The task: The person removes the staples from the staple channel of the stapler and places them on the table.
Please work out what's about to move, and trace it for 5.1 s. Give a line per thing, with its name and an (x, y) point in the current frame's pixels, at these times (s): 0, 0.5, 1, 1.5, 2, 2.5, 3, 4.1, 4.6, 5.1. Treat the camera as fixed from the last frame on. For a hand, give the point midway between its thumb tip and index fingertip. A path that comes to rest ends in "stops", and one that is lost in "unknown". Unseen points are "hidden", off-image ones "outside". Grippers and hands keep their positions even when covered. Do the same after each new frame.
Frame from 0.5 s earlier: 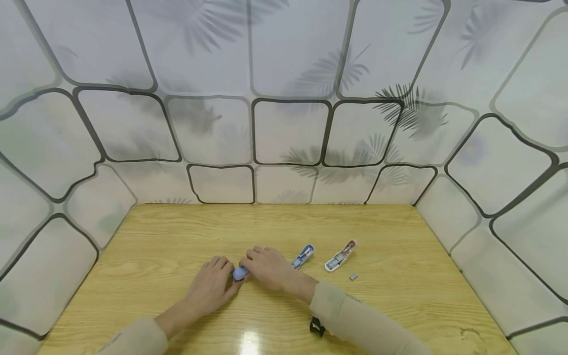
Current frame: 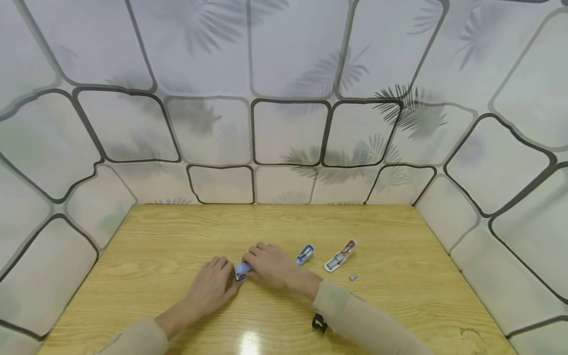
right hand: (246, 268) (252, 263) (259, 259) (264, 255) (266, 250) (263, 252) (254, 266) (246, 272) stops

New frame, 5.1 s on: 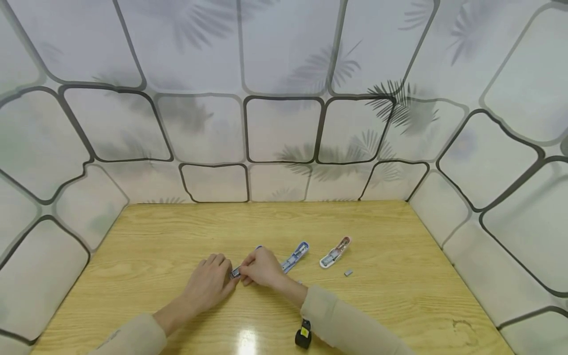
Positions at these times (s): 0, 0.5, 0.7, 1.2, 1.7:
small strip of staples: (236, 272) (242, 267) (243, 273) (245, 286) (242, 293)
right hand: (240, 271) (246, 267) (251, 269) (249, 285) (245, 292)

